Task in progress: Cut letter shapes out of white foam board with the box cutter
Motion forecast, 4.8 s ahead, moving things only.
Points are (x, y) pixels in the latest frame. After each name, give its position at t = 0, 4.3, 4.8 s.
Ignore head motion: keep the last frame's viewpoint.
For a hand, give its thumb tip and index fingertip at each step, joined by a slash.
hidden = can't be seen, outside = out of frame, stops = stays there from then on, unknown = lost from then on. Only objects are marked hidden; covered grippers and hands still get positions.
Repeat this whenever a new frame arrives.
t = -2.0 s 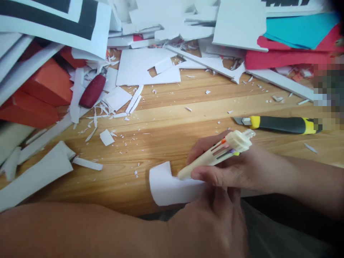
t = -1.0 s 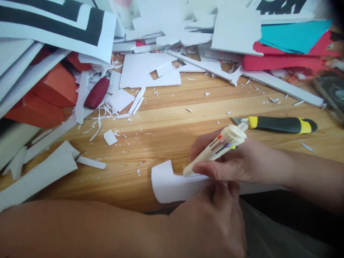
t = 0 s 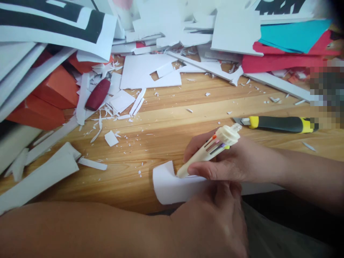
cream multicolor ballpoint pen: (209, 150) outside outside
right hand: (190, 174)/(190, 171) outside outside

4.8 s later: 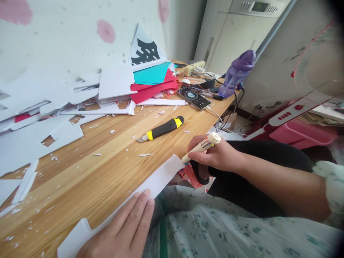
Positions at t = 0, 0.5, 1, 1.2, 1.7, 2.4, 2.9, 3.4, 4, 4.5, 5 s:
cream multicolor ballpoint pen: (202, 148) (211, 158) (213, 168) (210, 181) (197, 205) (189, 237) (181, 256) (203, 208) (203, 208) (181, 248) outside
long white foam board letter piece: hidden (140, 199) (140, 200) (143, 200) (137, 210) (133, 213) (134, 212) (132, 214) (133, 213) (132, 215) (130, 217)
right hand: (189, 155)/(191, 154) (195, 166)/(196, 165) (194, 174)/(195, 173) (187, 189)/(187, 184) (177, 204)/(175, 200) (169, 220)/(162, 219) (160, 233)/(153, 232) (182, 198)/(178, 196) (184, 196)/(178, 196) (159, 228)/(155, 226) outside

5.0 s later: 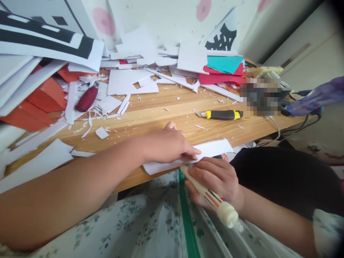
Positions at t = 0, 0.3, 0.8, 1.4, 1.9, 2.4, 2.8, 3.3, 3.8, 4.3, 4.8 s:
cream multicolor ballpoint pen: (210, 197) (186, 203) (172, 208) (229, 157) (219, 153) (218, 145) (205, 149) (215, 138) (191, 129) (194, 124) (197, 118)
long white foam board letter piece: (188, 156) (190, 156) (191, 155) (184, 159) (183, 155) (183, 98) (181, 93) (185, 92) (162, 86) (188, 80) hidden
left hand: (192, 157)/(191, 164) (186, 155)/(195, 164) (186, 157)/(195, 164) (183, 157)/(191, 155) (187, 155)/(184, 149) (187, 100)/(180, 114) (182, 98)/(179, 112) (185, 103)/(184, 113) (162, 86)/(165, 98) (197, 87)/(191, 101) unknown
right hand: (187, 180)/(189, 178) (165, 190)/(167, 187) (148, 195)/(149, 190) (219, 155)/(213, 149) (218, 151)/(205, 141) (199, 145)/(200, 119) (183, 154)/(190, 135) (185, 164)/(195, 138) (188, 136)/(185, 121) (195, 119)/(200, 129) (216, 120)/(209, 108)

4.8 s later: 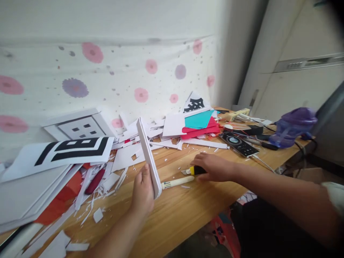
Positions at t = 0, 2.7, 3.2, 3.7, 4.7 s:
yellow and black box cutter: (201, 170) (187, 205) (189, 204) (189, 203) (191, 196)
right hand: (197, 179)/(189, 167) (173, 223)/(177, 204) (176, 220)/(179, 201) (176, 220)/(179, 200) (177, 215)/(180, 192)

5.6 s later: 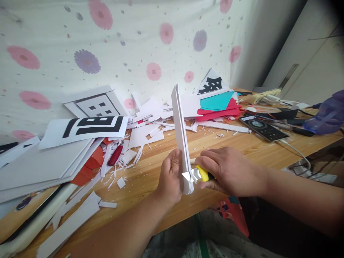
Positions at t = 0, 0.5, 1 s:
yellow and black box cutter: (207, 173) (211, 168) (211, 166)
right hand: (198, 187)/(199, 169) (202, 182)/(203, 164) (201, 176)/(204, 161)

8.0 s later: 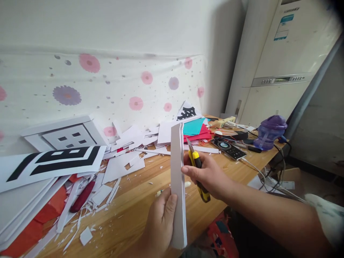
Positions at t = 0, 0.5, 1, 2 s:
long white foam board letter piece: (178, 183) (178, 186) (179, 186) (169, 189)
yellow and black box cutter: (199, 173) (192, 184) (192, 183) (193, 175)
right hand: (181, 168)/(186, 165) (177, 175)/(176, 171) (178, 180)/(179, 172) (186, 178)/(185, 176)

